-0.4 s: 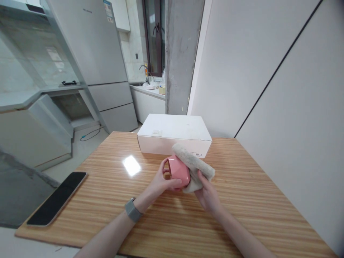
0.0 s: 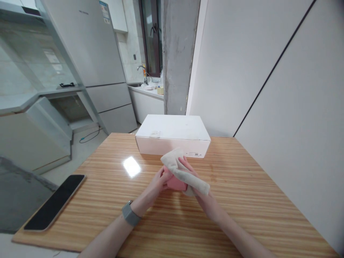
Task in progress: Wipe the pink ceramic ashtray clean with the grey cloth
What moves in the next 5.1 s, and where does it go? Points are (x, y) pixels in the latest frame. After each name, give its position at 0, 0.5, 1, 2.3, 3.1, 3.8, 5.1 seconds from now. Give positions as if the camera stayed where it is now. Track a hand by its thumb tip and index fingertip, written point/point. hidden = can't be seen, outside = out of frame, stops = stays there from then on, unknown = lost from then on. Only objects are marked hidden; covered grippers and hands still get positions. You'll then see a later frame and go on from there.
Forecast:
pink ceramic ashtray: (176, 181) (176, 178) (174, 186) (173, 173) (169, 168) (166, 164) hidden
grey cloth: (185, 173) (188, 169) (179, 176) (186, 169) (187, 177) (197, 186) (247, 227)
right hand: (190, 179)/(181, 164) (192, 176)/(183, 164) (190, 184)/(174, 176) (186, 175)/(180, 166) (191, 167)/(182, 166) (207, 172)/(199, 174) unknown

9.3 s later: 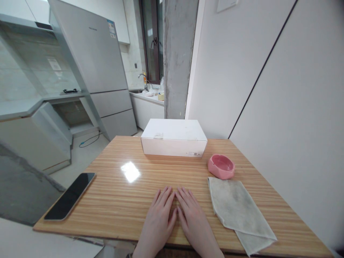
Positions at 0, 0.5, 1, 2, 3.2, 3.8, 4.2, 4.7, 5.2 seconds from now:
pink ceramic ashtray: (221, 166) (221, 166) (221, 166) (221, 166) (221, 166) (224, 166) (197, 164) (122, 160) (123, 159)
left hand: (173, 209)/(177, 191) (173, 209)/(178, 192) (173, 209)/(177, 192) (173, 209)/(177, 192) (220, 180)/(209, 158) (235, 179)/(221, 157) (203, 175)/(190, 150) (129, 162)/(114, 152) (130, 161)/(110, 148)

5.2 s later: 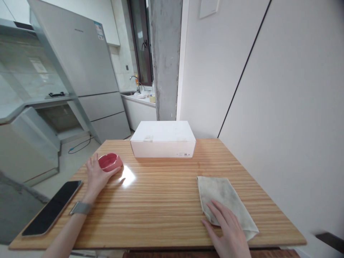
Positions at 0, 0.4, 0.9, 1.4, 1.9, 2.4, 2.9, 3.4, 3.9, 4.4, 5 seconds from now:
grey cloth: (224, 204) (221, 204) (226, 199) (231, 209) (235, 208) (259, 225) (250, 223) (208, 222) (201, 218) (216, 216) (213, 212)
left hand: (119, 165)/(96, 153) (207, 229)/(214, 224) (224, 208)/(225, 209) (237, 206)/(226, 202) (205, 211)/(203, 196) (201, 203)/(211, 195) (195, 202)/(192, 203) (174, 191)/(167, 190) (171, 196)/(171, 187) (198, 198)/(195, 176) (246, 225)/(242, 198)
right hand: (205, 219)/(206, 205) (230, 202)/(230, 198) (240, 204)/(229, 200) (231, 207)/(228, 212) (252, 201)/(250, 211) (289, 205)/(276, 207) (292, 210)/(288, 215) (247, 206)/(240, 203) (230, 206)/(226, 191) (201, 221)/(193, 200) (251, 239)/(247, 233)

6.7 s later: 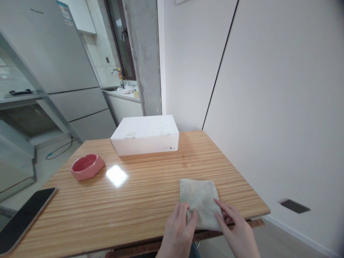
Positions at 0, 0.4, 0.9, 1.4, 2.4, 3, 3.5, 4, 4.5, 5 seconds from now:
grey cloth: (199, 203) (196, 204) (178, 229) (74, 206) (55, 209) stops
left hand: (185, 219)/(197, 211) (204, 227)/(198, 191) (156, 227)/(162, 221) (65, 194)/(57, 195) (150, 196)/(152, 202) stops
right hand: (216, 213)/(213, 202) (205, 208)/(200, 189) (206, 241)/(195, 225) unknown

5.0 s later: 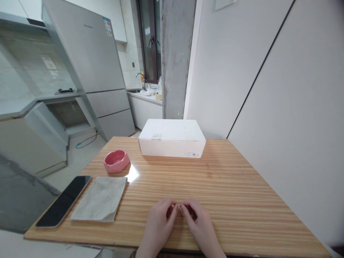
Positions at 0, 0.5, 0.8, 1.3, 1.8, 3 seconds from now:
left hand: (177, 205)/(179, 210) (176, 205)/(179, 210) (176, 205)/(179, 210) (176, 205)/(179, 210) (176, 206)/(179, 210) (124, 161)/(102, 149)

